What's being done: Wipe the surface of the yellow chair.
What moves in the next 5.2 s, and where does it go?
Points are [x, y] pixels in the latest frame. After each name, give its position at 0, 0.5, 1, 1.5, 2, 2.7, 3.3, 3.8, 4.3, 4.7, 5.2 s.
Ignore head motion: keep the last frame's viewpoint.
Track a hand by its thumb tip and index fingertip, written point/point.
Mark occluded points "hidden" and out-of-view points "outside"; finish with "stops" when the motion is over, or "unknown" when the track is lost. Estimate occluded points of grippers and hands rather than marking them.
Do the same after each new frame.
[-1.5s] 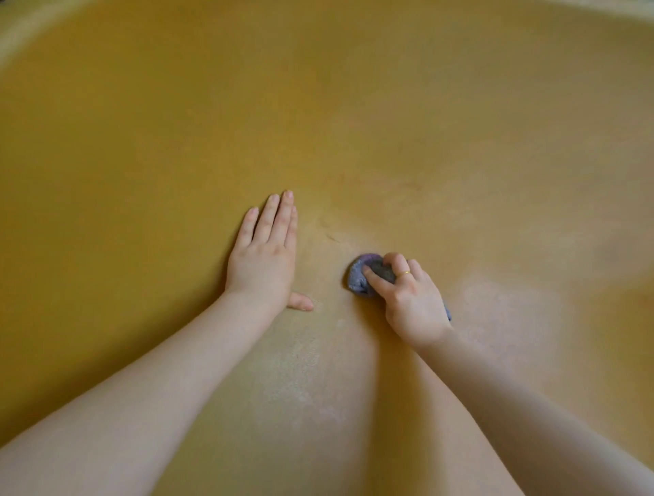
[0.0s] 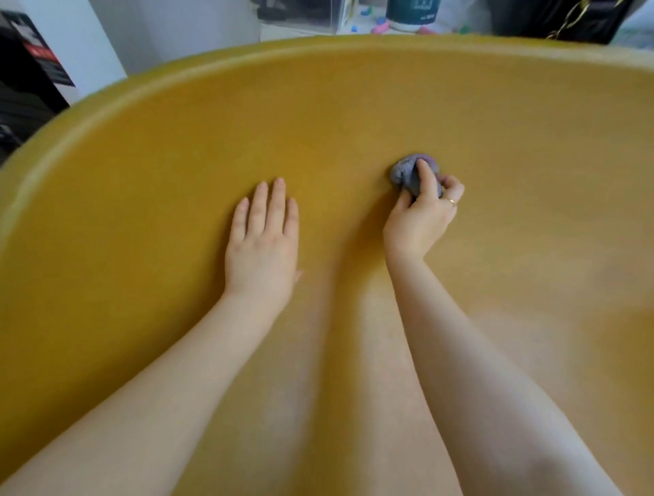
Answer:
gray-purple towel: [414, 175] [375, 96] [300, 112] [564, 87] [516, 79] [326, 215] [151, 233] [309, 211] [330, 272] [329, 360] [477, 311]
left hand: [305, 261]/[291, 184] [287, 249]/[251, 148] [291, 269]/[257, 143] [336, 226]/[333, 132] [340, 228]/[331, 134] [278, 251]/[261, 154] [149, 338]/[92, 226] [236, 325]/[210, 219] [278, 361]/[267, 259] [276, 368]/[267, 268] [313, 410]/[313, 306]
right hand: [414, 193]/[421, 162] [380, 130]/[364, 82] [322, 132]/[291, 102] [557, 119]/[571, 65] [530, 107]/[510, 63] [346, 235]/[315, 208] [130, 267]/[117, 221] [326, 237]/[303, 205] [329, 278]/[321, 264] [323, 367]/[307, 354] [472, 310]/[467, 299]

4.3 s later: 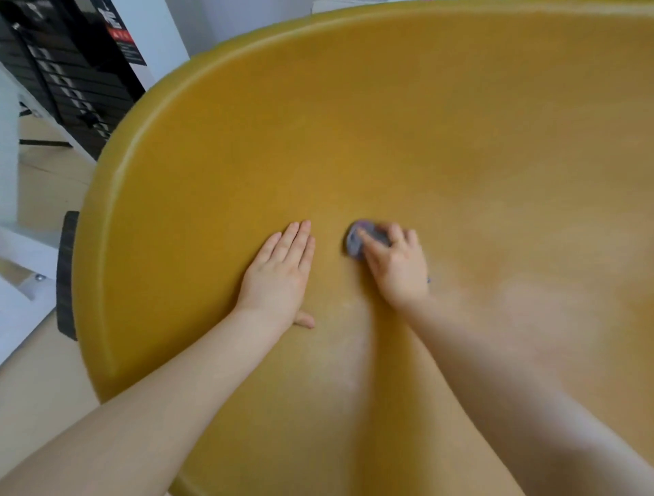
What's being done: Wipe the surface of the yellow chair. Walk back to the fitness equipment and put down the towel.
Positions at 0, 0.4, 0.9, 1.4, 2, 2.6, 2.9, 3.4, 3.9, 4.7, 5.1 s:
gray-purple towel: [368, 239] [363, 318] [514, 285] [366, 355] [507, 493] outside outside hidden hidden hidden hidden
left hand: [319, 314]/[312, 223] [317, 320]/[312, 231] [348, 359]/[351, 270] [349, 355]/[350, 266] outside/[356, 396] outside/[530, 483] outside unknown
right hand: [367, 244]/[360, 232] [358, 323]/[344, 311] [509, 283]/[504, 274] [360, 387]/[356, 354] outside/[494, 474] outside outside unknown

